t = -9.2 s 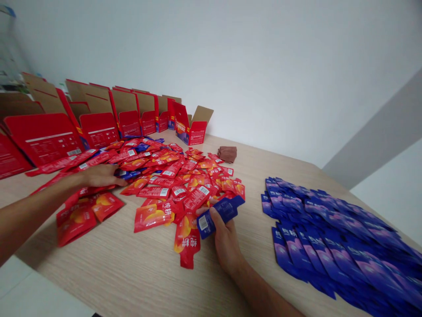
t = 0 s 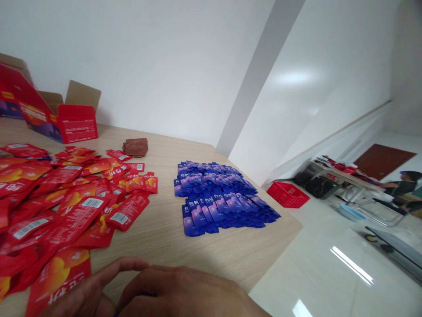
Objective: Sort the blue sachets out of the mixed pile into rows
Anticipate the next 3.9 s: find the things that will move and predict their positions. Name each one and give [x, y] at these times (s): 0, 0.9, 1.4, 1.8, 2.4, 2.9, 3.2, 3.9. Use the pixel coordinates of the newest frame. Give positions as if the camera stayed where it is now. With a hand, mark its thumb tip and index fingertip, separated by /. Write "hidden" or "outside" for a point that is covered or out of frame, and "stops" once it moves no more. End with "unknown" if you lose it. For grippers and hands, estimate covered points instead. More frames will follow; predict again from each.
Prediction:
right hand: outside [241, 196]/[251, 198] [234, 194]/[245, 199] [152, 243]/[154, 237] [136, 272]/[130, 263] [137, 274]/[131, 262] [139, 272]/[133, 260] [139, 271]/[133, 259]

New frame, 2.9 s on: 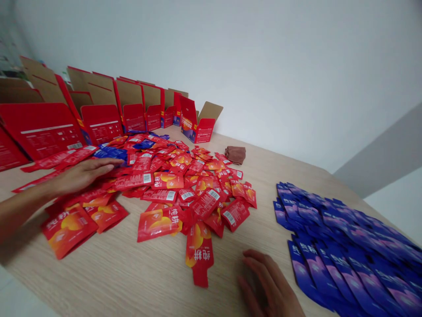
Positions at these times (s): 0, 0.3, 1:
left hand: [116, 163]/[118, 164] [106, 165]/[112, 161] [111, 150]/[116, 150]

